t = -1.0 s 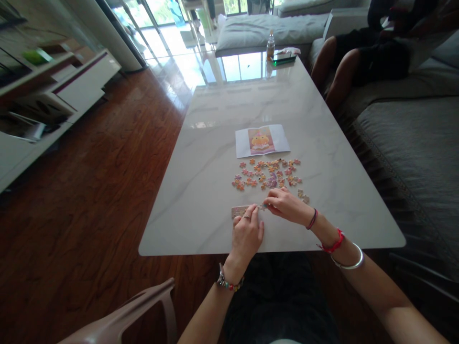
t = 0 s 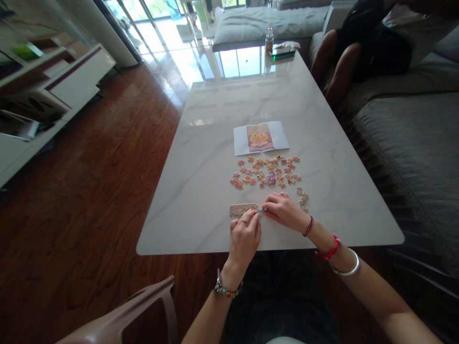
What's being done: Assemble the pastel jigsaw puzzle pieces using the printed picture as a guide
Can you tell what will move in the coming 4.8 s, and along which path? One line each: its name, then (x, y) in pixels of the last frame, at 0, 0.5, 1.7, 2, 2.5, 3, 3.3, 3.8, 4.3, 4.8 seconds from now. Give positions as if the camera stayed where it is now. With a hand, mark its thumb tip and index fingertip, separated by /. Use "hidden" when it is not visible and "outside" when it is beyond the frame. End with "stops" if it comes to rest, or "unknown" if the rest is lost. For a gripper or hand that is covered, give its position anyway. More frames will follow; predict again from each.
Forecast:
beige pastel puzzle piece: (305, 197) (305, 197) (305, 197) (305, 197) (306, 192) (308, 190) (307, 188) (282, 202) (267, 209) (265, 207)
left hand: (257, 224)/(261, 214) (257, 228)/(262, 216) (253, 222)/(262, 213) (253, 218)/(262, 208) (264, 213)/(270, 204) (255, 198)/(261, 190) (249, 202)/(253, 193) (276, 209)/(276, 202) (256, 216)/(256, 210) (257, 221)/(260, 211)
right hand: (265, 212)/(263, 212) (265, 216)/(265, 217) (320, 183)/(315, 180) (315, 187)/(311, 185) (310, 195)/(308, 194) (307, 187)/(303, 181) (308, 190)/(309, 190) (282, 201)/(277, 199) (270, 210)/(265, 208) (264, 201)/(257, 204)

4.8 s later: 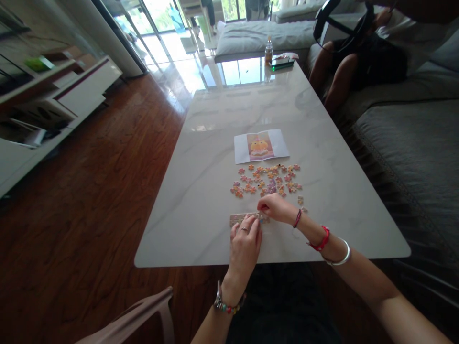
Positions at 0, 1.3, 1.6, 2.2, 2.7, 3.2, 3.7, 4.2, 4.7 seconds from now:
pale blue-green puzzle piece: (261, 219) (263, 224) (263, 224) (262, 220) (263, 215) (264, 160) (269, 151) (269, 148) (269, 146)
beige pastel puzzle piece: (266, 217) (280, 216) (279, 219) stops
left hand: (258, 232)/(261, 221) (256, 228)/(259, 223) (255, 228)/(258, 224) (261, 225)/(260, 221) (265, 220)/(264, 219) (266, 164)/(265, 168) (268, 155)/(267, 156) (270, 153)/(267, 154) (276, 152)/(270, 155)
right hand: (265, 210)/(258, 214) (284, 213)/(279, 217) (274, 220)/(269, 216) (264, 219)/(261, 217) (264, 215)/(259, 213) (264, 163)/(263, 149) (270, 149)/(271, 140) (271, 145)/(271, 144) (269, 146)/(267, 139)

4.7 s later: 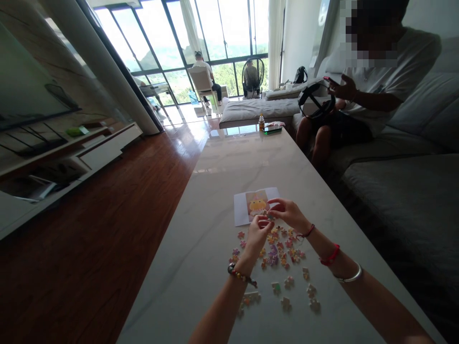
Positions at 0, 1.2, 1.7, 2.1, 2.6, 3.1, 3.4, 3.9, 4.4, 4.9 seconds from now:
pale blue-green puzzle piece: (269, 214) (270, 215) (269, 216) (271, 215) (273, 216) (274, 217) (272, 216) (268, 207) (267, 213) (270, 245)
left hand: (276, 222)/(271, 222) (272, 220)/(271, 222) (273, 222)/(271, 224) (273, 221)/(272, 222) (275, 220)/(273, 222) (276, 225)/(272, 223) (271, 221)/(268, 222) (267, 212)/(265, 214) (267, 217)/(265, 218) (260, 252)/(261, 252)
right hand: (269, 215)/(267, 205) (272, 216)/(272, 213) (272, 219)/(271, 216) (273, 219)/(273, 216) (275, 220)/(274, 218) (277, 218)/(277, 215) (277, 217)/(276, 214) (273, 212)/(272, 209) (272, 215)/(271, 218) (275, 250)/(276, 252)

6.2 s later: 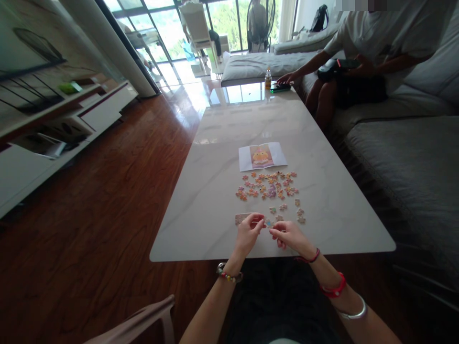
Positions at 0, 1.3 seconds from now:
pale blue-green puzzle piece: (268, 225) (260, 217)
left hand: (264, 221)/(265, 219) (256, 227)/(260, 218)
right hand: (268, 234)/(273, 239) (263, 215)/(261, 214)

